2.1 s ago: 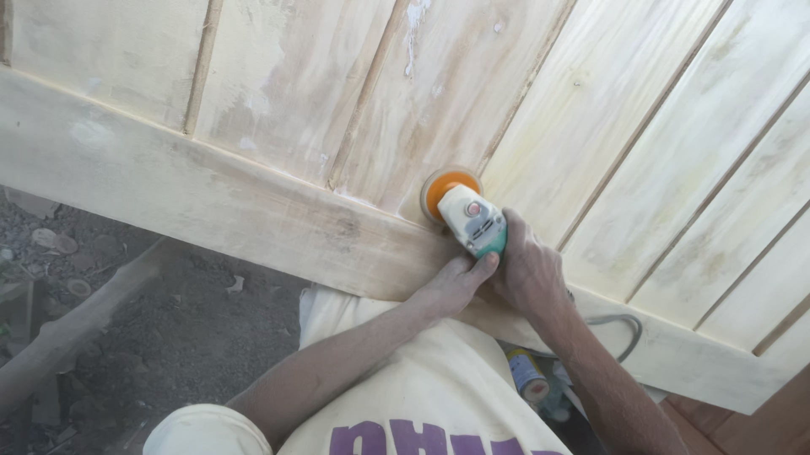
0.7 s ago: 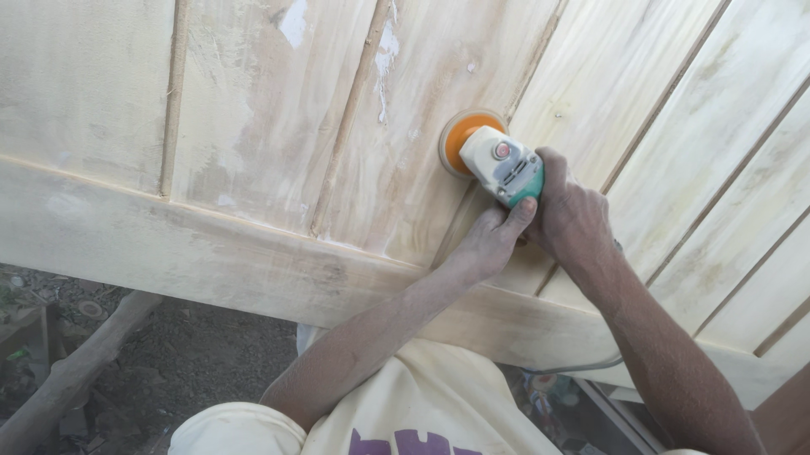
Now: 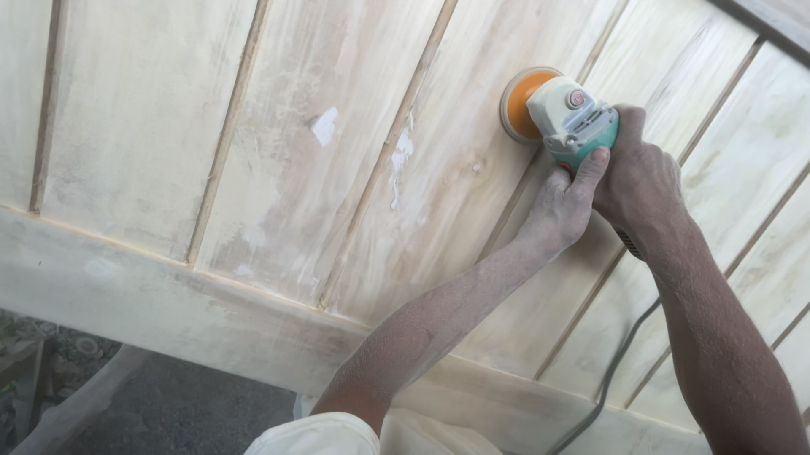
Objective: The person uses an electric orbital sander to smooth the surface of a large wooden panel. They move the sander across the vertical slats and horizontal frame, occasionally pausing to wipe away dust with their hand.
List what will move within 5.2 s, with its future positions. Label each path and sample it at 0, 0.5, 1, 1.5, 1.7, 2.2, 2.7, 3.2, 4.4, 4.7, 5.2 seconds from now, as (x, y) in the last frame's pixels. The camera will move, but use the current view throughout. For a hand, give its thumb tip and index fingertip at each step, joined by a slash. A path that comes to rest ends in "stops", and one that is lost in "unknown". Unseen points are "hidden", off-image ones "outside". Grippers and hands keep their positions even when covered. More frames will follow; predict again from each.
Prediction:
teal and white corded sander with orange disc: (585, 134) (629, 19) (622, 14) (519, 230) (491, 284) (443, 344) (431, 336) (456, 346) (449, 344) (452, 322) (442, 339)
left hand: (600, 151)/(579, 160) (652, 17)/(606, 54) (640, 14)/(592, 42) (528, 254)/(522, 233) (504, 311)/(504, 280) (459, 371)/(470, 354) (445, 360)/(457, 343) (470, 374)/(479, 353) (463, 373)/(468, 353) (467, 353)/(472, 342) (462, 365)/(467, 336)
right hand: (564, 166)/(618, 121) (607, 53)/(669, 0) (594, 45)/outside (508, 262)/(545, 214) (492, 313)/(518, 262) (454, 385)/(465, 320) (436, 381)/(453, 317) (457, 390)/(479, 326) (459, 375)/(472, 323) (461, 358)/(474, 307) (458, 368)/(464, 313)

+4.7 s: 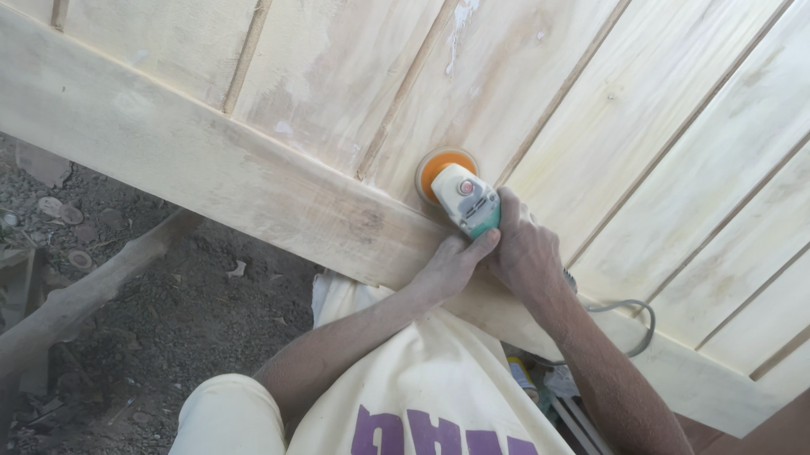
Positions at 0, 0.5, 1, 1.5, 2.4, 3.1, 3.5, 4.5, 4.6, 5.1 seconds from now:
teal and white corded sander with orange disc: (478, 211) (467, 225) (479, 205) (575, 66) outside (482, 212) (487, 185) (558, 58) (578, 13) outside
left hand: (492, 237)/(492, 239) (488, 244)/(490, 229) (498, 224)/(504, 220) (597, 74)/(578, 92) outside (501, 236)/(492, 236) (506, 210)/(496, 235) (585, 74)/(562, 99) (606, 30)/(579, 76) outside
right hand: (483, 247)/(504, 194) (479, 256)/(493, 198) (487, 239)/(508, 179) (564, 95)/(612, 44) outside (490, 242)/(513, 189) (494, 218)/(519, 159) (548, 93)/(596, 32) (563, 56)/outside outside

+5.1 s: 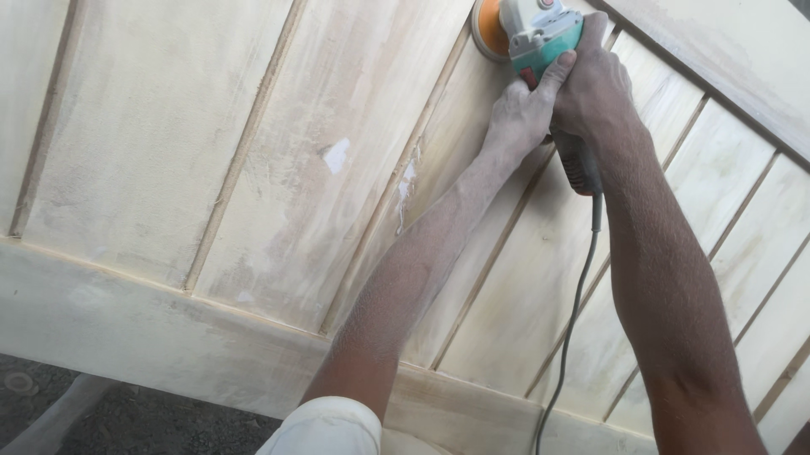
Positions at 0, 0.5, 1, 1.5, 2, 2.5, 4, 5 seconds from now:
teal and white corded sander with orange disc: (549, 48) (486, 175) (454, 295) (540, 153) (527, 145) (452, 355) (367, 378) (364, 380)
left hand: (566, 60)/(539, 93) (503, 199)/(487, 209) (478, 319)/(477, 314) (562, 175)/(539, 203) (544, 168)/(522, 184) (472, 382)/(469, 360) (386, 403)/(386, 398) (378, 409)/(386, 399)
right hand: (529, 79)/(583, 28) (475, 211)/(512, 163) (471, 319)/(481, 270) (527, 183)/(571, 140) (509, 177)/(554, 138) (468, 382)/(479, 327) (381, 411)/(394, 360) (378, 411)/(389, 362)

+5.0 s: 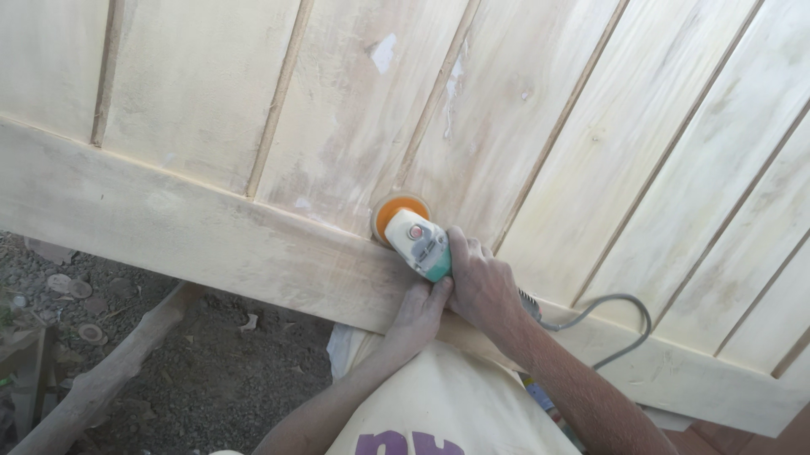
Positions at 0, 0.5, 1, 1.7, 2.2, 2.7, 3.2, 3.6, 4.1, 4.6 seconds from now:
teal and white corded sander with orange disc: (432, 254) (508, 283) (458, 218) (542, 65) outside outside outside outside outside outside
left hand: (445, 279)/(450, 278) (518, 310)/(513, 306) (477, 243)/(477, 245) (558, 85)/(550, 105) outside outside outside outside outside outside
right hand: (445, 280)/(456, 234) (508, 306)/(531, 260) (474, 247)/(486, 189) (537, 100)/(572, 39) outside outside outside outside outside outside

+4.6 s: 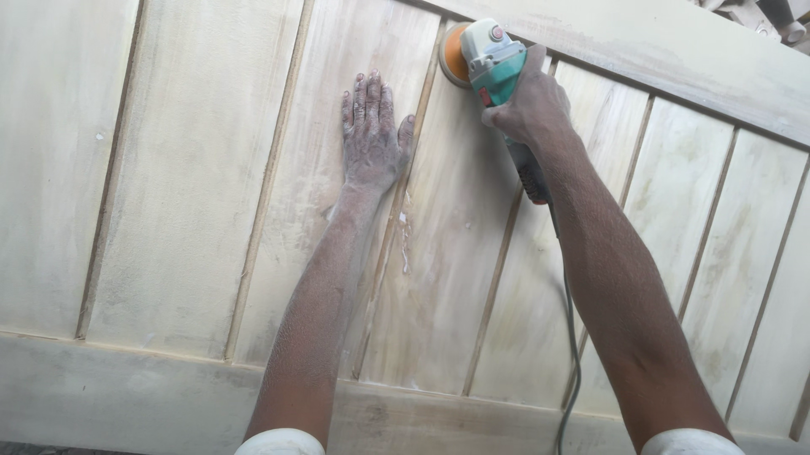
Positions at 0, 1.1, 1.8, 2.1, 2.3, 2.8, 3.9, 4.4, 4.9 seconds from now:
teal and white corded sander with orange disc: (500, 76) (496, 330) (479, 416) (480, 350) (491, 310) (507, 204) (448, 308) (483, 177) (521, 114)
left hand: (411, 119)/(382, 84) (428, 241)/(440, 202) (466, 196)/(457, 146) (445, 206)/(450, 163) (389, 269)/(402, 235) (507, 271)/(494, 250) (469, 327)/(468, 311) (498, 198)/(497, 211) (527, 127)/(516, 148)
right hand: (491, 121)/(529, 61) (502, 366)/(517, 311) (495, 446)/(495, 378) (495, 389)/(504, 335) (503, 349)/(515, 293) (501, 242)/(531, 191) (462, 330)/(468, 278) (478, 213)/(510, 163) (501, 142)/(546, 101)

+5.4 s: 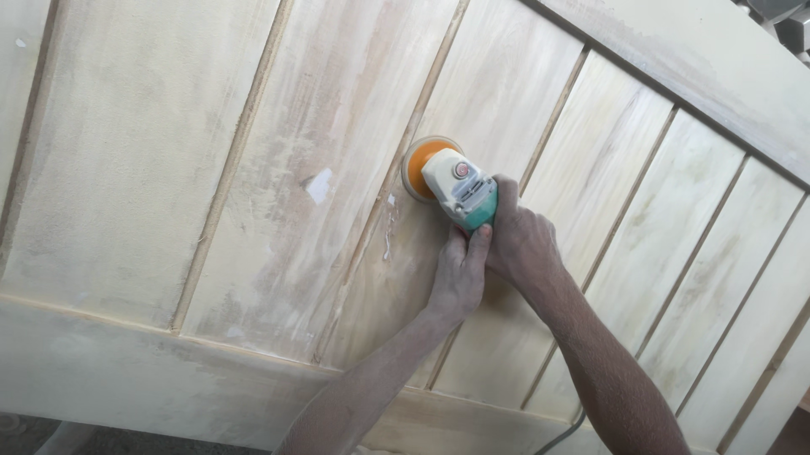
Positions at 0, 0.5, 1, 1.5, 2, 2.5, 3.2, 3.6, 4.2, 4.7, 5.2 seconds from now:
teal and white corded sander with orange disc: (472, 202) (555, 86) (485, 215) (428, 353) (478, 309) (446, 377) (405, 369) (405, 377) (507, 354) (581, 412) (582, 405)
left hand: (486, 223)/(477, 210) (565, 106)/(541, 117) (496, 240)/(483, 231) (445, 375)/(442, 355) (487, 336)/(478, 321) (460, 404)/(449, 376) (416, 398)/(417, 373) (420, 407)/(417, 381) (313, 277)/(266, 215) (258, 208)/(205, 152) (336, 193)/(306, 133)
right hand: (464, 228)/(501, 183) (530, 114)/(582, 73) (469, 246)/(511, 200) (439, 379)/(452, 332) (479, 335)/(503, 290) (450, 405)/(469, 351) (414, 403)/(426, 355) (417, 409)/(431, 360) (481, 374)/(533, 340) (586, 413)/(573, 382) (590, 425)/(571, 373)

